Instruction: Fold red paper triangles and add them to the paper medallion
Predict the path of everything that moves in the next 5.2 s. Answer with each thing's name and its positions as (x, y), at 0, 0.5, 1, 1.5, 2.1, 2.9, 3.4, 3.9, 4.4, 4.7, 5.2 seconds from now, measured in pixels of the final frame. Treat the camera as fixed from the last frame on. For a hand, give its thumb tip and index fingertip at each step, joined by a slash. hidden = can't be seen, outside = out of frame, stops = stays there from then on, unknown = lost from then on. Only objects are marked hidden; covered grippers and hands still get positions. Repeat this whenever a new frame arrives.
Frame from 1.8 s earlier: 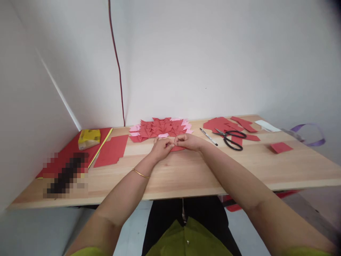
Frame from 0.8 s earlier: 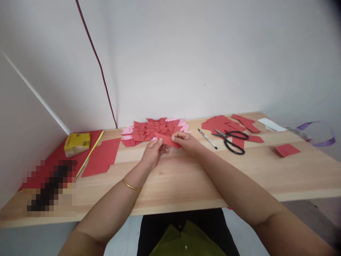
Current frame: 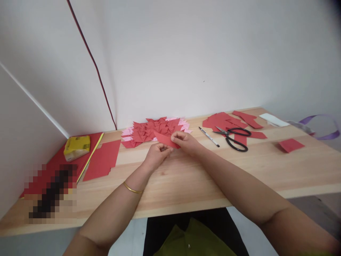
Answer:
folded red paper piece: (167, 142) (165, 147) (165, 146) (167, 145) (167, 148) (174, 154) (177, 154) (175, 154) (175, 154) (177, 154) (174, 155)
left hand: (173, 148)/(170, 150) (169, 144)/(168, 144) (169, 143)/(168, 143) (166, 142)/(165, 144) (169, 145)/(170, 144) (172, 156)/(175, 156) (171, 157)/(173, 160) (173, 161)/(177, 162) (173, 161)/(177, 163) (173, 162)/(174, 166) (171, 164)/(171, 170)
right hand: (172, 139)/(173, 142) (170, 144)/(172, 147) (169, 144)/(172, 147) (170, 150)/(166, 145) (169, 148)/(171, 151) (175, 151)/(178, 153) (177, 148)/(177, 149) (178, 154)/(178, 149) (179, 154)/(179, 150) (184, 154)/(181, 151) (179, 155)/(179, 149)

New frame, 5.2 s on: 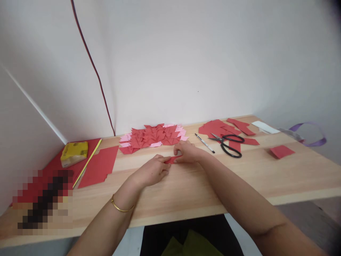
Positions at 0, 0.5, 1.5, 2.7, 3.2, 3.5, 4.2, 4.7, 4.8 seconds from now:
folded red paper piece: (171, 161) (172, 160) (171, 160) (169, 158) (169, 161) (167, 150) stops
left hand: (168, 170)/(168, 176) (168, 169)/(167, 174) (166, 167)/(165, 174) (164, 161)/(161, 161) (167, 159)/(170, 150) (165, 153)/(163, 147) (168, 154)/(163, 156) (166, 151)/(162, 156) (166, 151)/(161, 155)
right hand: (176, 161)/(176, 155) (181, 161)/(179, 157) (177, 162)/(176, 155) (179, 158)/(176, 156) (171, 151)/(168, 150) (172, 147)/(172, 148) (171, 152)/(172, 153) (169, 151)/(171, 147) (169, 151)/(172, 146)

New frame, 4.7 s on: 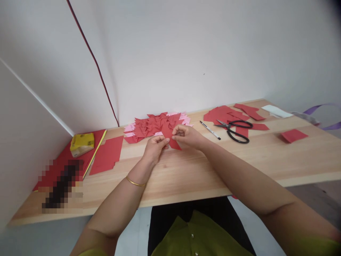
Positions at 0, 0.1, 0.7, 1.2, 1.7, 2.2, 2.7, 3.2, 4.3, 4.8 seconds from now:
left hand: (171, 139)/(166, 144) (170, 139)/(166, 143) (167, 137)/(166, 132) (165, 137)/(166, 134) (167, 137)/(167, 137) (169, 138)/(170, 138) (173, 140)/(172, 140) stops

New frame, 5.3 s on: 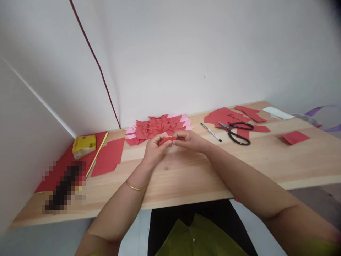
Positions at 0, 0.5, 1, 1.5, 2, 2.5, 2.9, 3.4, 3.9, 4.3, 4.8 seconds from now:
left hand: (172, 142)/(171, 141) (170, 141)/(171, 140) (170, 142)/(168, 145) (167, 138)/(164, 140) (171, 142)/(168, 145) (170, 144)/(167, 148) (170, 142)/(167, 146) (171, 144)/(167, 148) (170, 146)/(168, 149) (169, 142)/(167, 146) (167, 140)/(165, 142)
right hand: (173, 143)/(175, 144) (172, 143)/(172, 144) (173, 143)/(176, 147) (172, 135)/(174, 139) (170, 143)/(170, 138) (170, 139)/(173, 139) (171, 140)/(174, 141) (171, 145)/(173, 143) (182, 124)/(180, 126) (169, 144)/(171, 145) (173, 137)/(172, 137)

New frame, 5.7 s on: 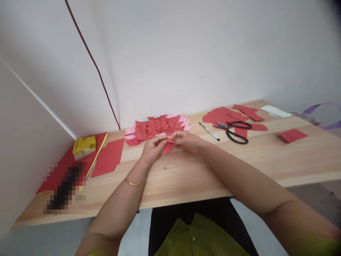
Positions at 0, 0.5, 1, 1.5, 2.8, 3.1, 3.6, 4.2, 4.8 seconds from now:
folded red paper piece: (169, 146) (168, 147) (168, 142) (171, 140) (165, 135) (168, 146) (167, 138) stops
left hand: (167, 142)/(169, 137) (168, 142)/(169, 140) (167, 141)/(167, 144) (165, 139)/(170, 141) (164, 140)/(163, 137) (167, 142)/(165, 140) (165, 139)/(160, 134) (170, 143)/(168, 142) (166, 140)/(163, 142)
right hand: (173, 144)/(172, 139) (173, 144)/(169, 141) (171, 144)/(173, 145) (173, 138)/(173, 140) (171, 139)/(171, 136) (171, 138)/(170, 134) (170, 135)/(171, 140) (170, 139)/(171, 141) (173, 137)/(172, 134)

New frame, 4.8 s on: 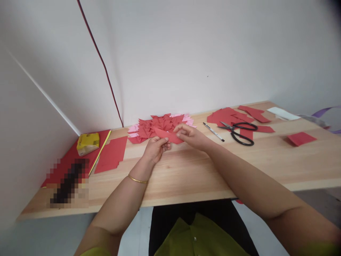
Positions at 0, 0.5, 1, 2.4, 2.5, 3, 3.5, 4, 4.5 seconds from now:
right hand: (177, 136)/(175, 133) (175, 145)/(171, 143) (174, 138)/(174, 136) (174, 134)/(175, 130) (174, 134)/(174, 131) (174, 134)/(175, 132) (173, 136)/(174, 133) (174, 135)/(174, 133) (172, 137)/(173, 140)

